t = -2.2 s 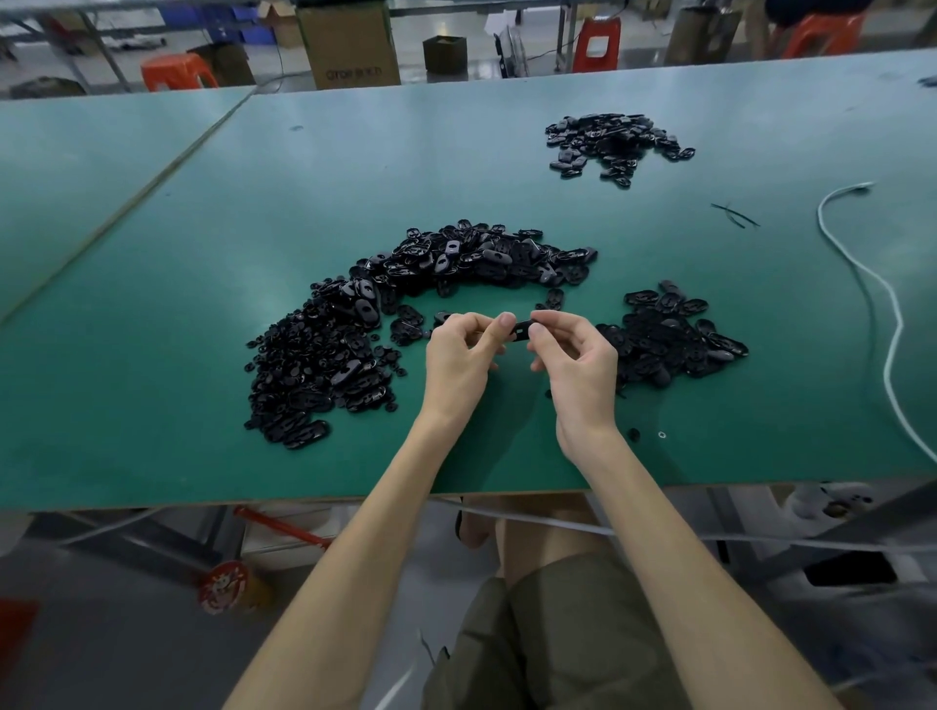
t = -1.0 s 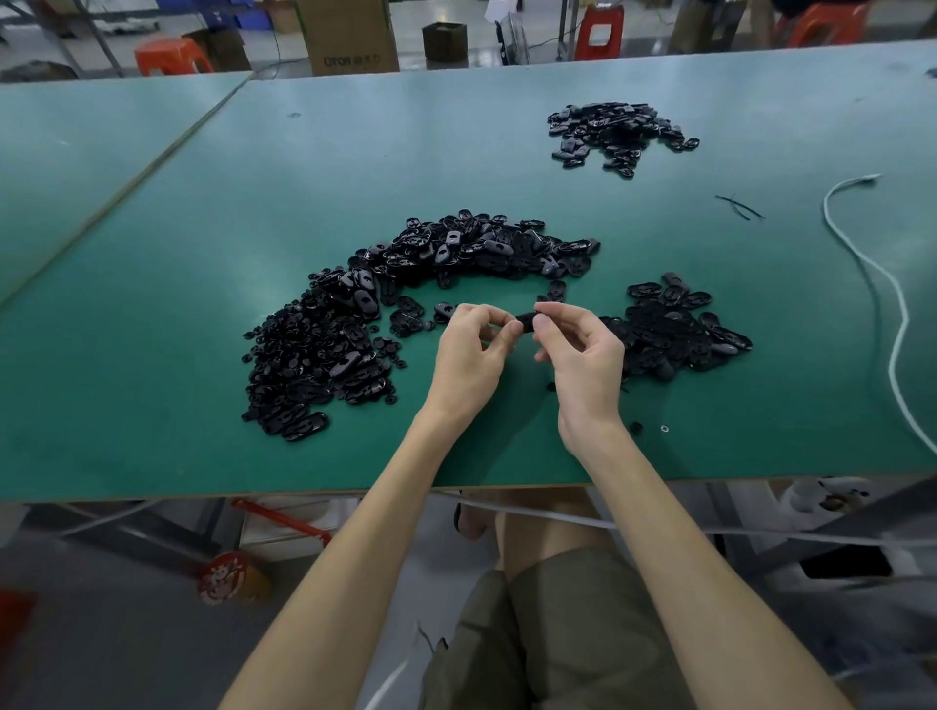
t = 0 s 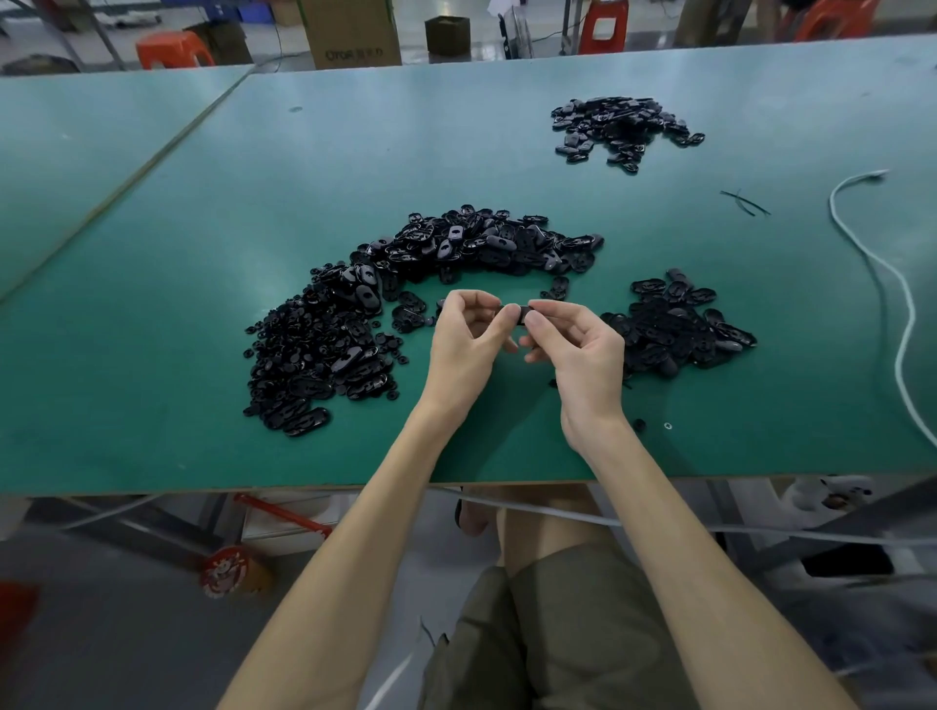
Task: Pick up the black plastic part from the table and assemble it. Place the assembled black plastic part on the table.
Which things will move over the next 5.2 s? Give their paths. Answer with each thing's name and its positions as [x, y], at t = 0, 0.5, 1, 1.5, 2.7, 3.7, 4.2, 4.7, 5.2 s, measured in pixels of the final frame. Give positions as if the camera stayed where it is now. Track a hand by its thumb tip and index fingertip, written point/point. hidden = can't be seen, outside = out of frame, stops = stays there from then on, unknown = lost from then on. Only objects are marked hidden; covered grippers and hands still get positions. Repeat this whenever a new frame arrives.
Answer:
black oval plastic part: [523, 313] [515, 305] [528, 317] [537, 318] [529, 327] [536, 319] [631, 282] hidden hidden
left hand: [512, 309]/[494, 308] [512, 313]/[518, 307] [517, 330]/[532, 304] [530, 329]/[531, 320] [523, 336]/[521, 332] [529, 326]/[525, 330] [618, 291]/[617, 286] [446, 289]/[449, 268] [441, 305]/[441, 305]
right hand: [529, 320]/[533, 311] [517, 324]/[528, 328] [537, 312]/[538, 309] [550, 304]/[546, 321] [536, 310]/[537, 331] [550, 301]/[544, 326] [551, 333]/[533, 331] [539, 322]/[524, 324] [542, 321]/[528, 323]

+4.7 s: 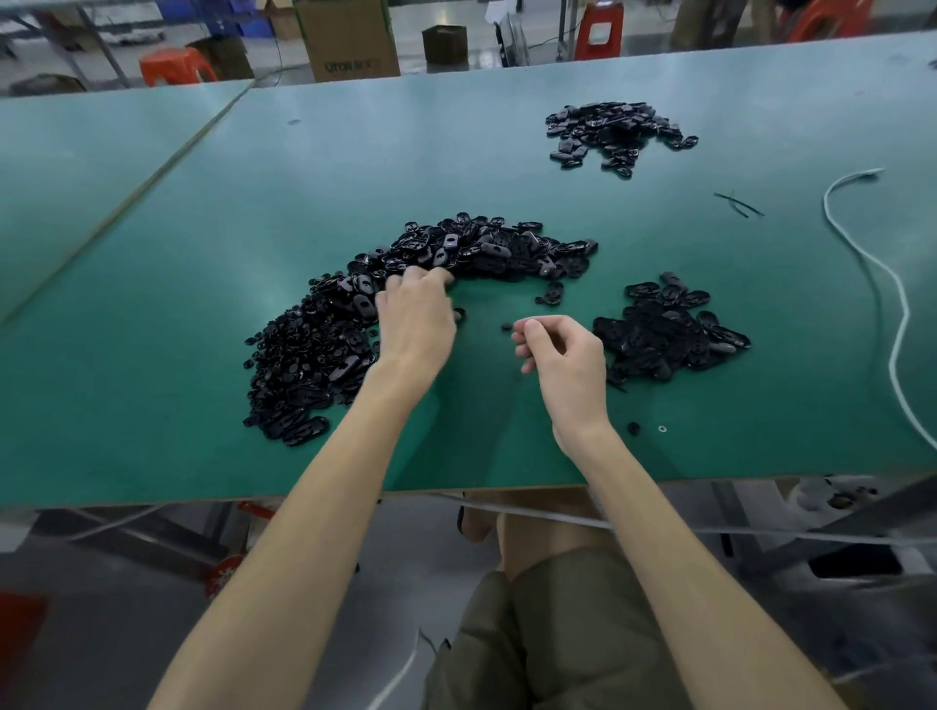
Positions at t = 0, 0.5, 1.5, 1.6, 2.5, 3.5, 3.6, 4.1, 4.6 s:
black oval plastic part: hidden [451, 317] [497, 327] [502, 323] [513, 318] [521, 315] stops
black oval plastic part: [457, 315] [453, 327] [495, 344] stops
small black round insert: hidden hidden hidden hidden hidden [493, 293] [505, 301] [505, 313] hidden
left hand: [441, 297]/[444, 276] [436, 313]/[437, 313] [483, 319]/[489, 313] [482, 322]/[488, 310] [405, 321]/[406, 323] [483, 302]/[483, 302] [499, 311]/[498, 313] [498, 324]/[490, 323] [499, 324]/[495, 316]
right hand: [533, 328]/[518, 330] [536, 327]/[522, 329] [512, 324]/[495, 343] [518, 323]/[510, 330] [518, 328]/[519, 324] [523, 326]/[524, 318] [526, 326]/[527, 315] [527, 327]/[530, 314] [535, 329]/[525, 302]

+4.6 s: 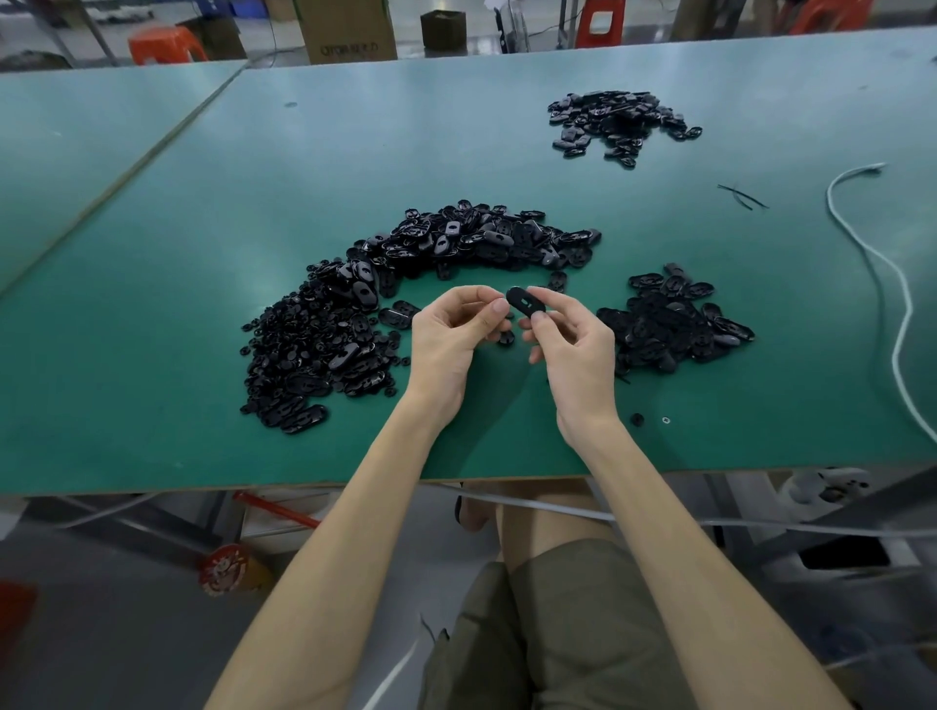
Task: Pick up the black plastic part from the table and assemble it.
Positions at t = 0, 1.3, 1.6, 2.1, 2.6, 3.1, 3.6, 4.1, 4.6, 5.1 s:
black oval plastic part: [526, 303] [520, 305] [519, 306] [521, 308] [519, 307] [517, 301] [510, 303] [503, 297] [513, 302] [525, 304]
left hand: [503, 313]/[499, 305] [509, 315]/[503, 313] [506, 314]/[502, 312] [507, 314]/[505, 309] [511, 315]/[507, 305] [510, 309]/[515, 305] [505, 307]/[509, 309] [500, 299]/[506, 302] [510, 304]/[517, 309] [519, 313]/[525, 317]
right hand: [539, 318]/[530, 291] [526, 318]/[522, 310] [522, 319]/[519, 311] [521, 320]/[519, 313] [531, 315]/[520, 313] [529, 316]/[521, 309] [527, 312]/[533, 316] [516, 317]/[524, 323] [533, 302]/[533, 303] [535, 304]/[534, 306]

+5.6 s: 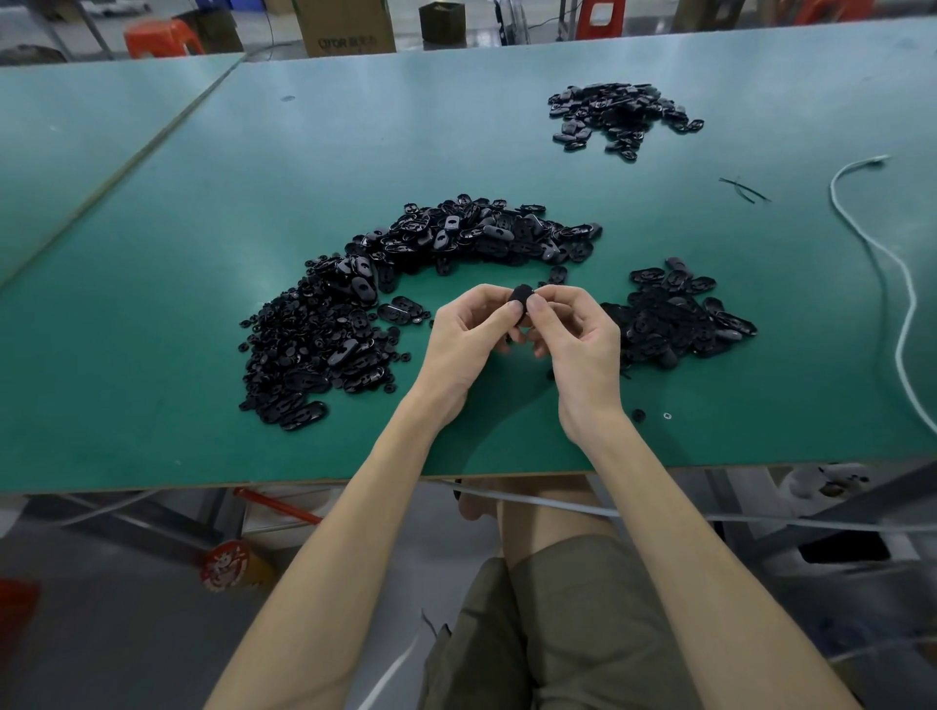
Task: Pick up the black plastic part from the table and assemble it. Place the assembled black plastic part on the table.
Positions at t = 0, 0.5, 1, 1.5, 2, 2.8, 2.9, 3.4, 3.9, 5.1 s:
black oval plastic part: [521, 300] [515, 303] [523, 301] [523, 300] [620, 267] hidden hidden hidden hidden hidden
black oval plastic part: hidden hidden hidden hidden hidden [500, 326] [502, 329] [516, 309] [532, 303] [534, 310]
left hand: [515, 309]/[521, 310] [507, 314]/[517, 315] [516, 311]/[523, 312] [515, 311]/[521, 314] [606, 281]/[607, 271] [500, 321]/[490, 312] [502, 327]/[489, 314] [493, 320]/[487, 306] [483, 315]/[478, 305] [502, 298]/[496, 280]
right hand: [532, 300]/[532, 300] [527, 311]/[528, 305] [532, 305]/[533, 303] [536, 305]/[534, 305] [532, 326]/[524, 326] [534, 311]/[527, 307] [533, 311]/[530, 304] [532, 308]/[524, 305] [542, 310]/[541, 298] [550, 311]/[539, 288]

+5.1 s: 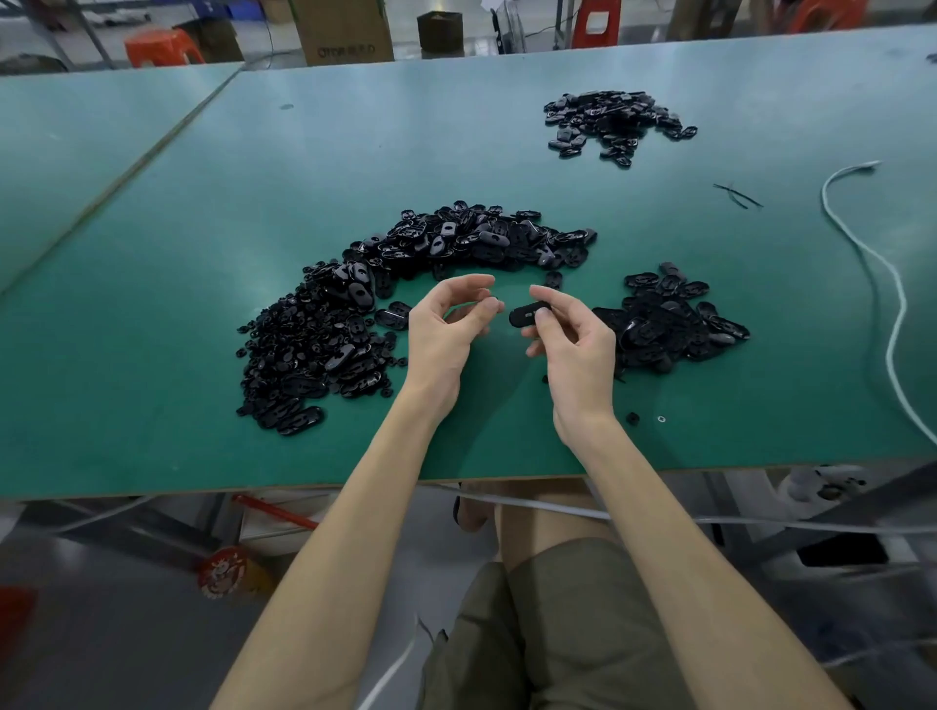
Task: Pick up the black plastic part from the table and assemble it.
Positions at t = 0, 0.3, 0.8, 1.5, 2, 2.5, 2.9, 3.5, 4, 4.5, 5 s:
black oval plastic part: [529, 315] [527, 311] [523, 305] [517, 304] [513, 307] [502, 301] [512, 302] [522, 309] [524, 313] [525, 310] [537, 283]
left hand: [496, 303]/[491, 286] [506, 308]/[499, 291] [507, 311]/[502, 296] [510, 316]/[503, 302] [510, 312]/[494, 296] [504, 301]/[495, 294] [509, 305]/[514, 295] [518, 319]/[522, 297] [515, 322]/[524, 301] [516, 321]/[523, 301] [522, 296]/[529, 273]
right hand: [544, 316]/[533, 293] [542, 314]/[540, 295] [536, 313]/[534, 290] [522, 316]/[522, 295] [525, 320]/[524, 300] [511, 320]/[517, 310] [504, 326]/[519, 323] [534, 309]/[532, 308] [535, 311]/[533, 312] [538, 308]/[536, 309] [551, 313]/[534, 308]

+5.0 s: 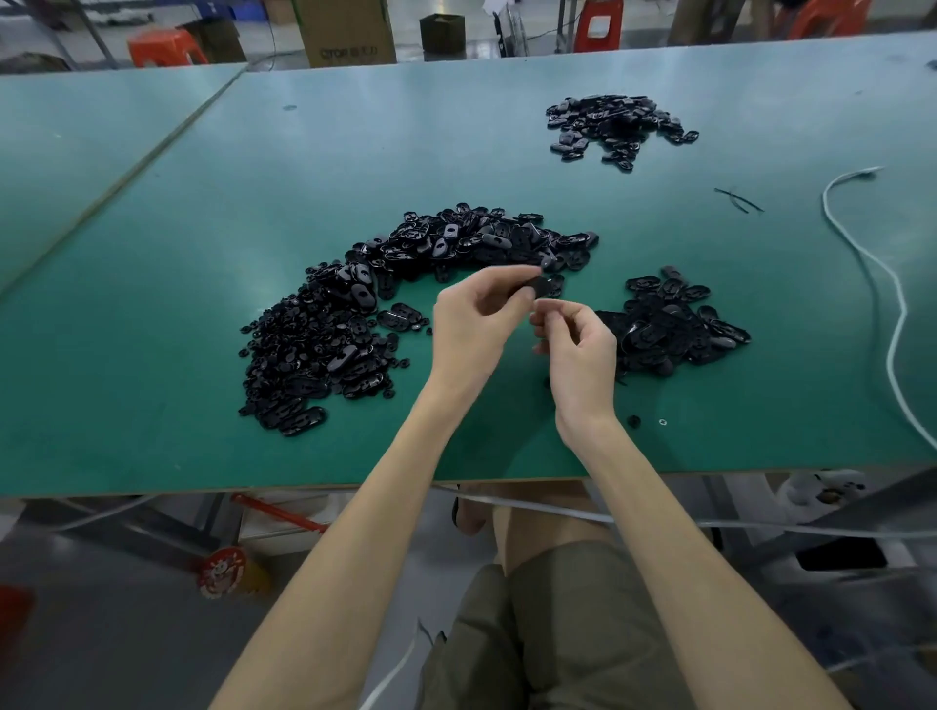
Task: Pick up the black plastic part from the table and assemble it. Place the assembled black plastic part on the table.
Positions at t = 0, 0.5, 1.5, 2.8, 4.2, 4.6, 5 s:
black oval plastic part: hidden hidden [500, 293] [506, 312] [519, 308] [517, 305] [515, 301]
small black round insert: hidden hidden hidden [489, 288] [497, 297] [498, 296] [505, 300]
left hand: [525, 298]/[532, 276] [620, 302]/[648, 289] [496, 286]/[499, 286] [481, 282]/[487, 298] [493, 302]/[488, 293] [496, 304]/[487, 295] [506, 309]/[495, 301]
right hand: [554, 315]/[537, 311] [564, 321]/[551, 307] [519, 316]/[513, 301] [525, 317]/[525, 311] [537, 314]/[538, 308] [534, 315]/[533, 304] [521, 320]/[528, 315]

